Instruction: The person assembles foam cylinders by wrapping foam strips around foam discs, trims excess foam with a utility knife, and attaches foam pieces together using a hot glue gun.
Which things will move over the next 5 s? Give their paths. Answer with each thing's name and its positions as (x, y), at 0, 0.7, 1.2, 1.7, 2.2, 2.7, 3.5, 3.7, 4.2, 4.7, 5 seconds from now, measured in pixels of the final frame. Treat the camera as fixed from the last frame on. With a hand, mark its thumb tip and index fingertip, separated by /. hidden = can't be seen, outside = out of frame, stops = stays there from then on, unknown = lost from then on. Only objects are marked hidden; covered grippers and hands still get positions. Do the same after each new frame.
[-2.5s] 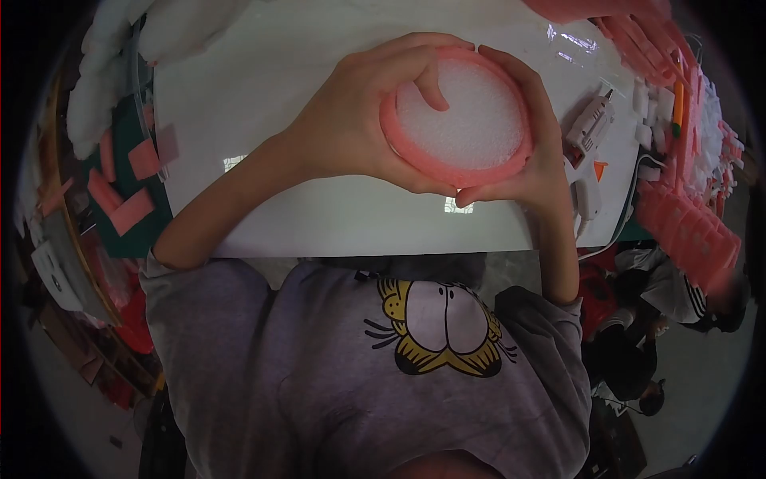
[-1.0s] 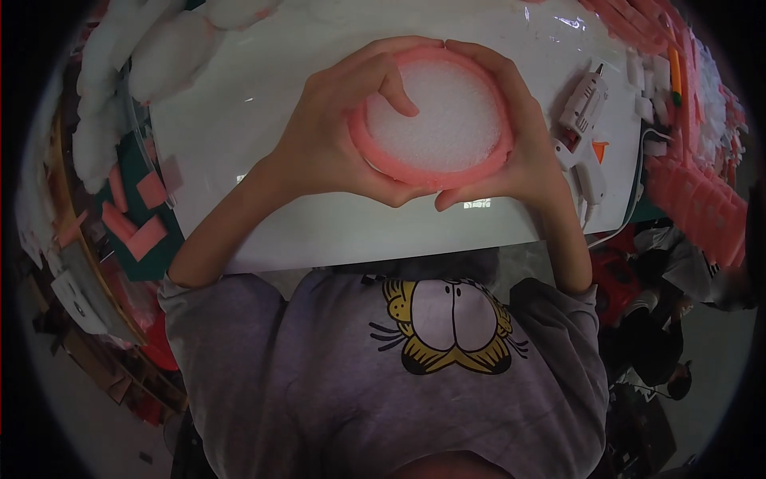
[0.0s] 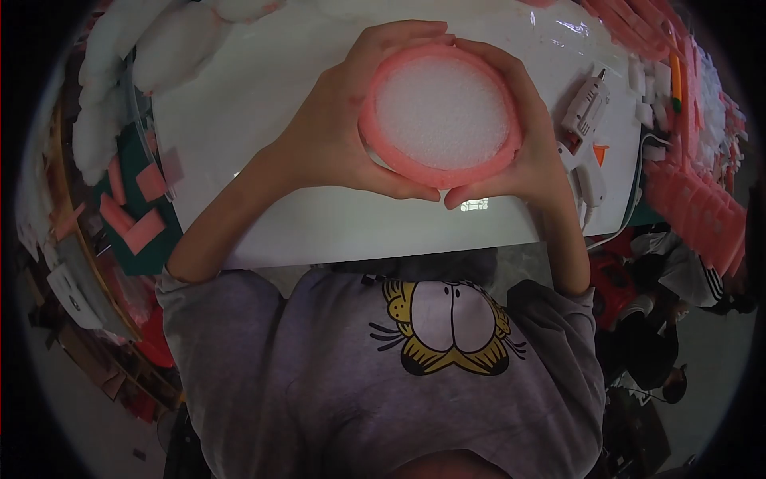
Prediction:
white foam disc with pink rim: (440, 115) (440, 115) (440, 116) (441, 116) (441, 115) (442, 116) (440, 116) (440, 115) (437, 114) (437, 113) (454, 101)
left hand: (426, 187)/(446, 40) (425, 177)/(441, 34) (424, 177)/(443, 45) (423, 178)/(442, 52) (427, 180)/(440, 37) (423, 187)/(441, 27) (427, 176)/(442, 41) (431, 176)/(438, 33) (427, 175)/(436, 31) (428, 179)/(438, 36) (438, 170)/(426, 18)

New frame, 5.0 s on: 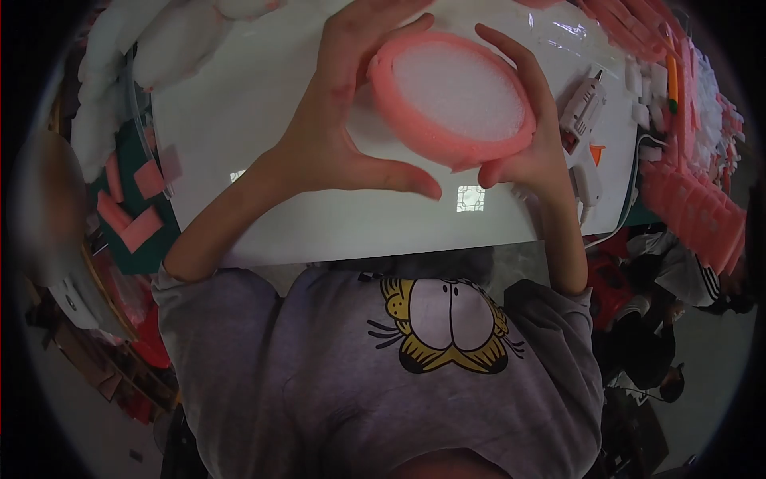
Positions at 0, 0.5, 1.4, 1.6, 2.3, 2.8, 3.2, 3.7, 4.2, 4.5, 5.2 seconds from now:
white foam disc with pink rim: (452, 99) (441, 82) (433, 135) (435, 139) (433, 126) (465, 99) (479, 96) (714, 94) hidden hidden hidden
left hand: (436, 167)/(426, 18) (436, 135)/(406, 16) (431, 168)/(447, 105) (434, 173)/(450, 113) (436, 170)/(456, 113) (432, 165)/(441, 191) (431, 158)/(439, 163) (432, 139)/(450, 122) (435, 145)/(454, 131) (432, 144)/(453, 123) (416, 128)/(439, 99)
right hand: (451, 200)/(481, 37) (450, 167)/(525, 42) (455, 171)/(486, 104) (459, 171)/(484, 108) (455, 183)/(484, 100) (483, 203)/(532, 26) (486, 193)/(531, 85) (628, 137)/(718, 108) unknown

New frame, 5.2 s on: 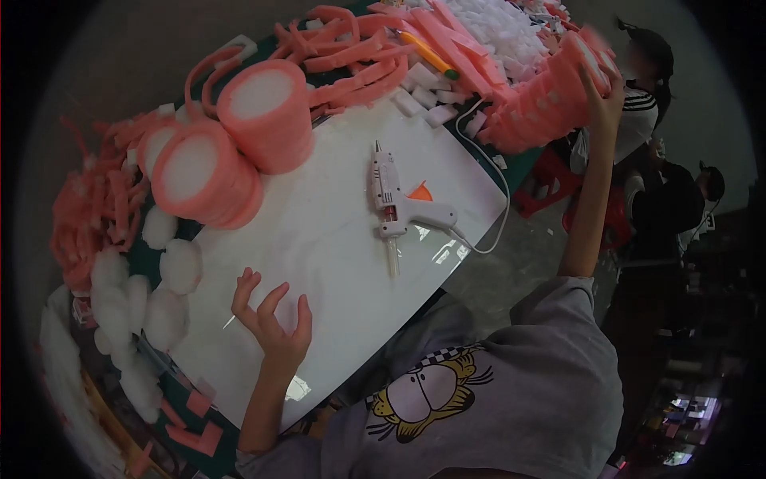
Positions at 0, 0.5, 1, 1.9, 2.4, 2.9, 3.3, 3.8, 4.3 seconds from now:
white foam disc with pink rim: (588, 61) (608, 58) (620, 48) (602, 55) stops
right hand: (581, 68)/(601, 66) (608, 64)/(615, 58) (620, 47)/(632, 49) (605, 56)/(621, 55) (601, 58)/(620, 52) (619, 75)/(647, 73) (573, 93)/(600, 68) (569, 108)/(595, 77) (565, 97)/(579, 54)

